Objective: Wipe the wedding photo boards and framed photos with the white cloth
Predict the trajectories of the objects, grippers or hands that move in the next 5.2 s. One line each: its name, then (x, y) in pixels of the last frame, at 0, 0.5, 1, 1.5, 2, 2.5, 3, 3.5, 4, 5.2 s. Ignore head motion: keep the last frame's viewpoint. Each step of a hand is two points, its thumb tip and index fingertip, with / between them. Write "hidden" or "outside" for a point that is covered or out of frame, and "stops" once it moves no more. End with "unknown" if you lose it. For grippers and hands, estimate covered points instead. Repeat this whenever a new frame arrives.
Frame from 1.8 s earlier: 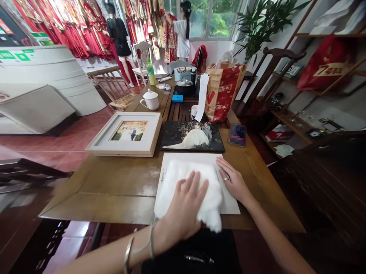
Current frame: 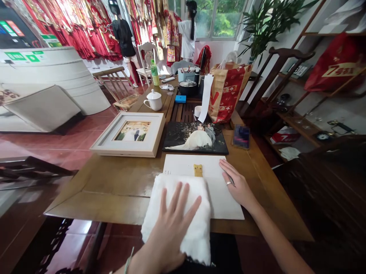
white cloth: (178, 216) (173, 166) (167, 215) (171, 170) (169, 203) (170, 184) (174, 176) (167, 213) (179, 174) (198, 217)
left hand: (173, 244)/(199, 197) (178, 176)/(186, 154) (163, 250)/(184, 198) (177, 183)/(183, 157) (165, 234)/(184, 188) (173, 205)/(186, 172) (180, 191)/(189, 166) (160, 247)/(188, 197) (186, 190)/(193, 164) (214, 249)/(220, 201)

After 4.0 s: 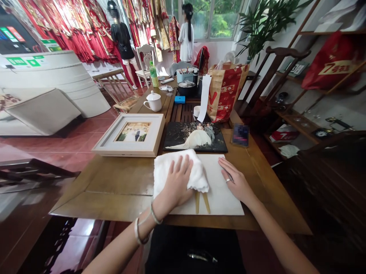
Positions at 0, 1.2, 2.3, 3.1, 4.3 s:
white cloth: (180, 174) (198, 214) (208, 176) (208, 189) (206, 204)
left hand: (186, 189)/(192, 163) (215, 245)/(220, 199) (225, 194)/(222, 165) (227, 208)/(223, 175) (222, 229)/(224, 194)
right hand: (221, 171)/(215, 160) (221, 171)/(215, 160) (229, 167)/(224, 158) (227, 168)/(221, 159) (224, 170)/(219, 159)

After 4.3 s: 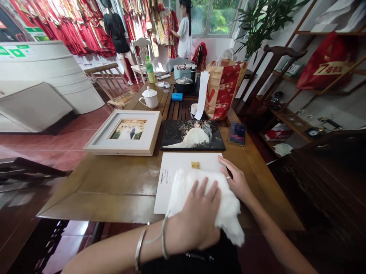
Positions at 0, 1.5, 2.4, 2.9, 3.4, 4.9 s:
white cloth: (204, 203) (188, 196) (177, 204) (174, 179) (172, 185) (168, 202)
left hand: (219, 228)/(221, 193) (198, 219)/(207, 184) (173, 235)/(194, 188) (178, 197)/(189, 167) (173, 205)/(187, 172) (168, 226)/(188, 190)

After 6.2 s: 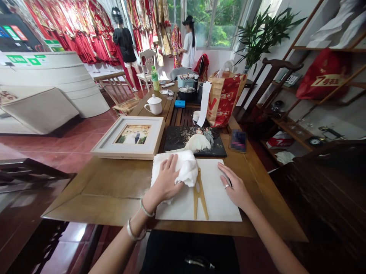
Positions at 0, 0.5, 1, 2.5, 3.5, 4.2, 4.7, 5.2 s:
white cloth: (173, 171) (174, 199) (173, 180) (188, 171) (197, 180) (207, 175) (216, 230) (197, 203)
left hand: (181, 180)/(184, 173) (179, 218)/(188, 198) (183, 196)/(189, 173) (199, 185)/(202, 162) (214, 203)/(213, 174) (224, 192)/(219, 164) (238, 268)/(232, 213) (216, 231)/(215, 191)
right hand: (222, 176)/(216, 165) (222, 176)/(217, 165) (221, 176)/(216, 164) (221, 177)/(216, 164) (224, 175)/(216, 164) (232, 170)/(226, 160) (224, 174)/(222, 161) (220, 180)/(215, 165)

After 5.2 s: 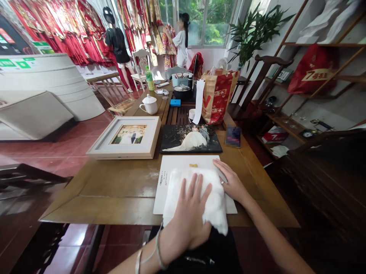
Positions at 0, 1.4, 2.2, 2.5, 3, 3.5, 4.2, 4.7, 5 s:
white cloth: (195, 199) (172, 168) (166, 169) (164, 216) (169, 167) (164, 219) (173, 175) (176, 205) (182, 165)
left hand: (214, 224)/(213, 186) (181, 179)/(185, 163) (172, 182)/(179, 165) (164, 238)/(181, 198) (176, 174)/(179, 165) (158, 250)/(181, 200) (183, 190)/(185, 164) (178, 232)/(192, 189) (190, 178)/(194, 157)

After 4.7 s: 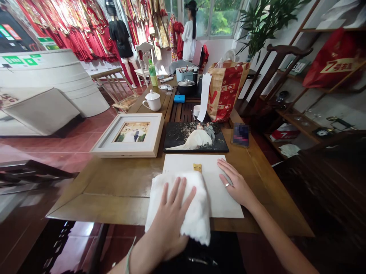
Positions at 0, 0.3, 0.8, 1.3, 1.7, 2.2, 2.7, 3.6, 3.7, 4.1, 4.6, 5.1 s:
white cloth: (178, 205) (185, 165) (186, 220) (193, 165) (205, 227) (203, 168) (213, 217) (204, 185) (203, 172) (206, 196) (198, 169) (199, 219)
left hand: (180, 233)/(195, 190) (193, 178)/(198, 157) (187, 254)/(205, 202) (205, 180)/(205, 156) (226, 256)/(223, 212) (219, 185)/(214, 159) (235, 243)/(229, 201) (221, 206)/(216, 173) (220, 189)/(213, 161) (225, 221)/(222, 186) (215, 183)/(209, 159) (218, 249)/(216, 203)
right hand: (220, 175)/(215, 162) (220, 174)/(215, 162) (220, 175)/(215, 162) (220, 174)/(215, 162) (221, 175)/(215, 163) (227, 171)/(222, 157) (229, 170)/(221, 160) (224, 175)/(217, 162) (223, 176)/(219, 160) (227, 173)/(222, 158) (225, 174)/(217, 161) (226, 173)/(215, 165)

